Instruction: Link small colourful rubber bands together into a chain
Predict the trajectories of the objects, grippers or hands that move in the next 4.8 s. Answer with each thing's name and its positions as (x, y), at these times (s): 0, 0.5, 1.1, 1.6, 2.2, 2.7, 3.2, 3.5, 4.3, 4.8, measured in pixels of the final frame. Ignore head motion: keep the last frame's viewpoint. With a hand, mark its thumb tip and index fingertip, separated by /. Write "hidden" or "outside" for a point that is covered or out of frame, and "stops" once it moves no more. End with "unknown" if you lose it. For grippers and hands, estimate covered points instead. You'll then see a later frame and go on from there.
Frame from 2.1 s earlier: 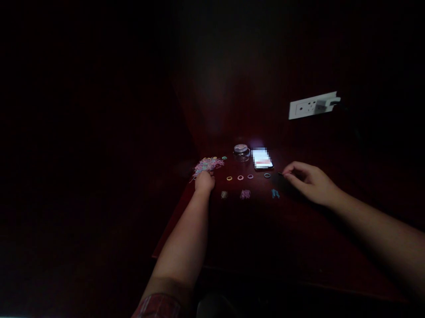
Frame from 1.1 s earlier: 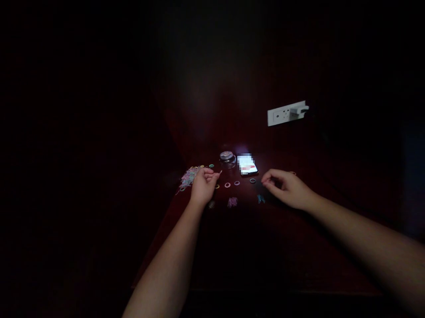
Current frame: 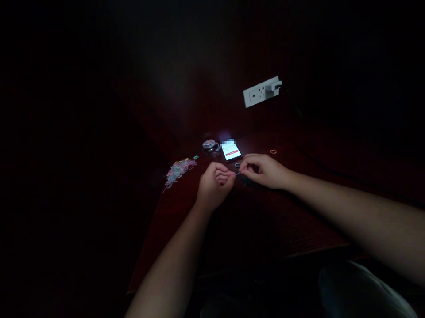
left hand: (236, 177)/(226, 172) (234, 178)/(226, 171) (231, 176)/(226, 170) (237, 180)/(234, 171) (232, 176)/(230, 171) (234, 179)/(239, 176) stops

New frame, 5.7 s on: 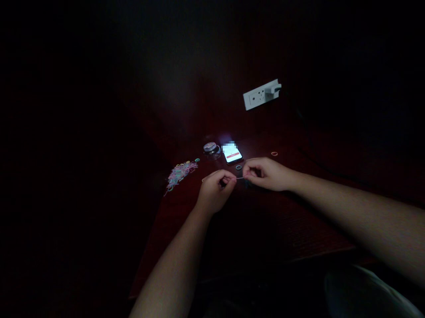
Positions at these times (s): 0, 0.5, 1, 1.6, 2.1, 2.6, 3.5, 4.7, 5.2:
small pale rubber band: (240, 178) (239, 179) (240, 178) (240, 178) (256, 166) hidden hidden (276, 174) (259, 183)
left hand: (234, 180)/(236, 180) (234, 180)/(235, 182) (234, 180)/(234, 181) (234, 180)/(235, 180) (234, 181)/(234, 182) (232, 181)/(232, 181) (232, 181)/(232, 182) (232, 181)/(233, 181) (245, 188)/(244, 186)
right hand: (247, 179)/(247, 180) (246, 178)/(247, 179) (246, 178)/(246, 179) (246, 178)/(247, 180) (259, 167)/(260, 168) (276, 166)/(274, 167) (279, 173)/(275, 171) (278, 173)/(276, 175) (264, 180)/(263, 180)

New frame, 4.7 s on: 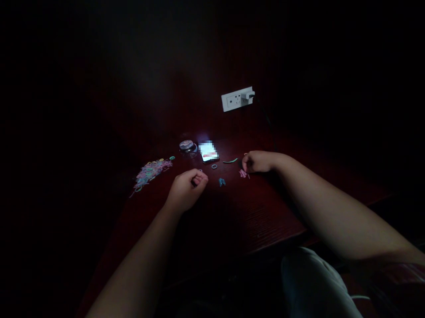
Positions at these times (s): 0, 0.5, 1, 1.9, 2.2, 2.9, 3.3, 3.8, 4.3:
small pale rubber band: (247, 173) (231, 181) (217, 181) (192, 188) hidden hidden hidden hidden hidden
left hand: (206, 180)/(207, 180) (218, 185)/(217, 184) (217, 183)/(216, 183) (192, 183)/(189, 191) (176, 177)/(180, 180) (166, 183)/(158, 180) (148, 195)/(142, 193) (142, 198)/(141, 195) (194, 170)/(186, 166)
right hand: (249, 172)/(247, 174) (236, 178)/(235, 178) (218, 181)/(219, 181) (224, 169)/(221, 165) (225, 168)/(222, 164) (225, 166)/(223, 163) (225, 166)/(222, 163) (225, 166)/(223, 163) (211, 180)/(202, 165)

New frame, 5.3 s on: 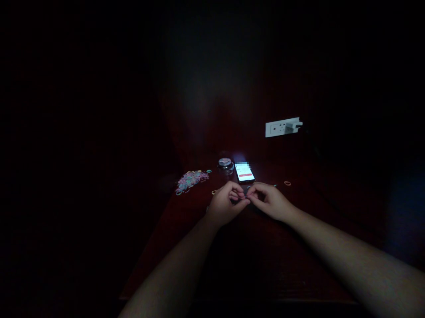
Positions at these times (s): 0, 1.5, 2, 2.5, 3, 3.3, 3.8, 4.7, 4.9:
left hand: (249, 201)/(242, 193) (241, 198)/(242, 199) stops

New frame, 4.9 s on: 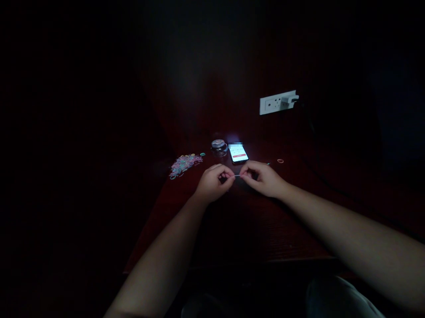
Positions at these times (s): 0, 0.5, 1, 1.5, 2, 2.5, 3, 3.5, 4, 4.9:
small lilac rubber band: (237, 176) (238, 176) (238, 176) (238, 175) (238, 176) (237, 179) (237, 178) (236, 180) (233, 178) (225, 185)
left hand: (233, 178)/(234, 177) (233, 176)/(234, 180) (234, 177)/(234, 181) (233, 178)/(234, 178) (234, 178)/(235, 178) (233, 178)/(234, 180) (234, 180)/(235, 182) (233, 180)/(234, 181) (225, 178)/(227, 179) (223, 184)/(225, 184)

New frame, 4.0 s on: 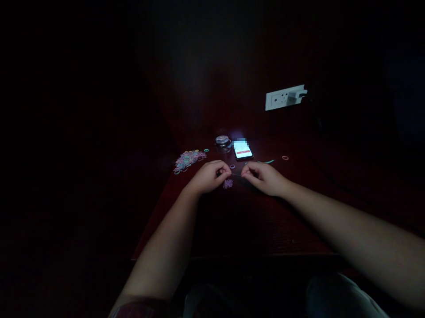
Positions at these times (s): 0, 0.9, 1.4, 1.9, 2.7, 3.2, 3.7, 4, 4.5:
small lilac rubber band: (236, 174) (228, 181) (228, 182) (227, 181) hidden hidden hidden hidden hidden
left hand: (229, 174)/(230, 175) (226, 180)/(228, 180) (225, 184)/(231, 177) (225, 180)/(230, 179) (226, 190)/(232, 181) (230, 191)/(237, 183) (222, 180)/(227, 172) (202, 172)/(197, 169) (200, 173)/(199, 172)

